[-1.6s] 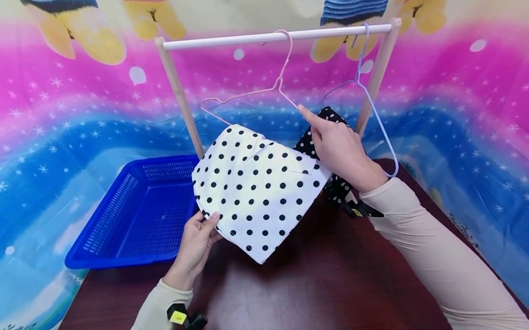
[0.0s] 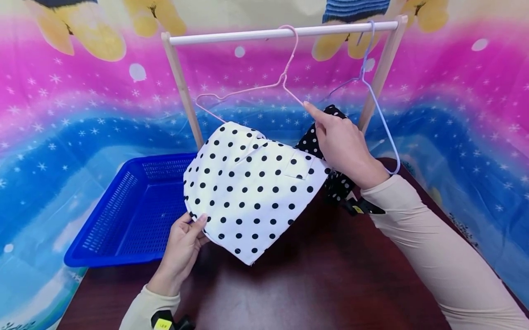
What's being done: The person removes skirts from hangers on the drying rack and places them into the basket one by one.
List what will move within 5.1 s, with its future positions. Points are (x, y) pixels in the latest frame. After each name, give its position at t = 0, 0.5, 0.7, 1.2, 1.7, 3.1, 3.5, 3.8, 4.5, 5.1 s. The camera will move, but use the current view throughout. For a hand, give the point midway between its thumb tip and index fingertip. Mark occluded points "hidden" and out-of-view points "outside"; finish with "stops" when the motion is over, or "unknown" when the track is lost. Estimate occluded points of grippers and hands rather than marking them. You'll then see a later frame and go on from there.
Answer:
white skirt with black polka dots: (250, 188) (249, 189) (248, 189) (245, 189) (243, 188) (238, 186) (237, 185) (235, 184) (232, 184) (228, 183)
pink wire hanger: (273, 109) (274, 109) (275, 108) (276, 109) (276, 109) (276, 107) (277, 107) (280, 106) stops
left hand: (210, 212) (205, 212) (201, 212) (195, 213) (190, 212) (177, 209) (175, 210) (170, 211) (162, 210) (157, 209)

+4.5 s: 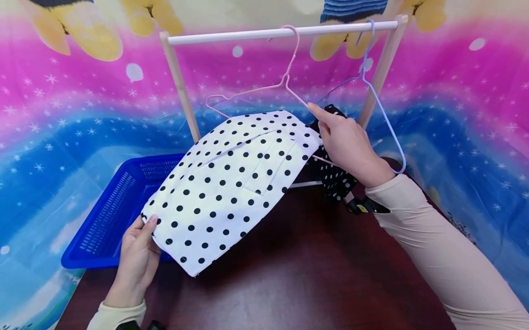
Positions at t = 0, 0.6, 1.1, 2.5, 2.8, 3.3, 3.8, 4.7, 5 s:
white skirt with black polka dots: (229, 184) (225, 184) (206, 230) (206, 231) (206, 230) (205, 230) (205, 227) (191, 220) (183, 216)
pink wire hanger: (279, 105) (280, 104) (299, 107) (296, 108) stops
left hand: (159, 210) (154, 209) (159, 213) (157, 215) (159, 212) (161, 209) (163, 201) (154, 179) (152, 172)
right hand: (315, 112) (316, 112) (331, 108) (323, 113) stops

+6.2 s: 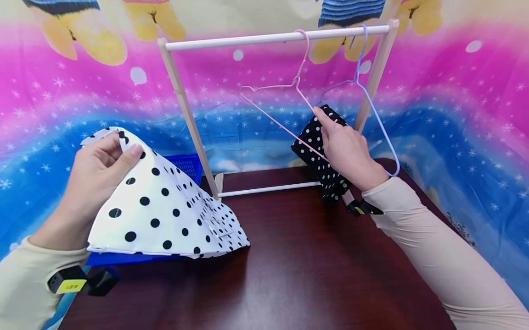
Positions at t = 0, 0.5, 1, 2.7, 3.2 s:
white skirt with black polka dots: (160, 204) (145, 194) (125, 189) (84, 130) hidden
left hand: (145, 151) (134, 135) (117, 121) (18, 41) unknown

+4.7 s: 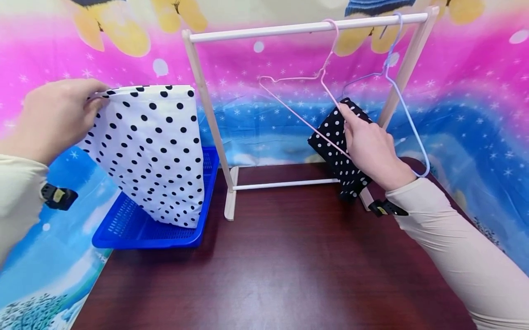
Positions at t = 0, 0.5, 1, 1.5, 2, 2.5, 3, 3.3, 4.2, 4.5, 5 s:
white skirt with black polka dots: (152, 152) (141, 141) (142, 160) (160, 165) (171, 181) (175, 194) (166, 199) (168, 200) (165, 201) (167, 204) (171, 208)
left hand: (105, 96) (91, 83) (100, 97) (126, 121) (155, 141) (163, 185) (167, 227) (175, 236) (196, 213) unknown

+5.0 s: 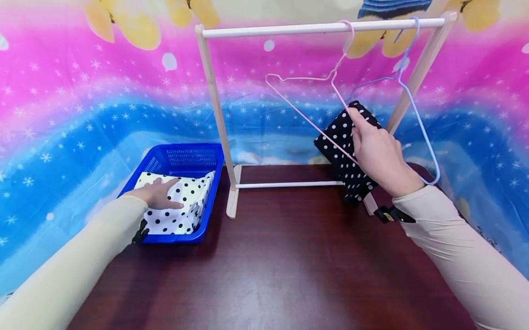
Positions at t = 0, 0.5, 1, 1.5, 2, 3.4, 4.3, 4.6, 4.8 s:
pink wire hanger: (327, 104) (330, 103) (328, 103) (330, 103) (327, 103) (324, 105) (316, 107) (307, 108) (303, 107)
left hand: (183, 193) (188, 208) (181, 186) (185, 191) (198, 197) (198, 205) stops
right hand: (353, 115) (355, 115) (352, 115) (356, 115) (353, 115) (350, 116) (342, 118) (335, 119) (329, 119)

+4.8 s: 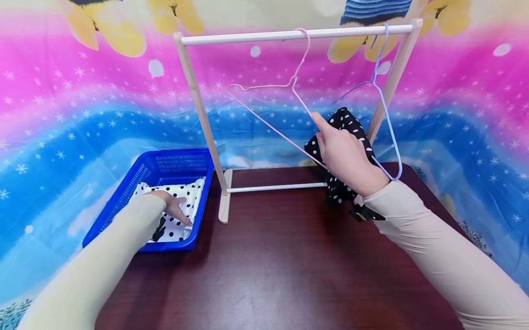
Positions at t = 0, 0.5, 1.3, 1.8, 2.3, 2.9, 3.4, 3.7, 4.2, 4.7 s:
pink wire hanger: (289, 111) (278, 113) (266, 114) (257, 114) (248, 114) (235, 115) (229, 117) (223, 119) (216, 121) (212, 122)
right hand: (315, 122) (304, 123) (290, 125) (282, 127) (273, 127) (261, 130) (251, 131) (239, 134) (224, 137) (211, 142)

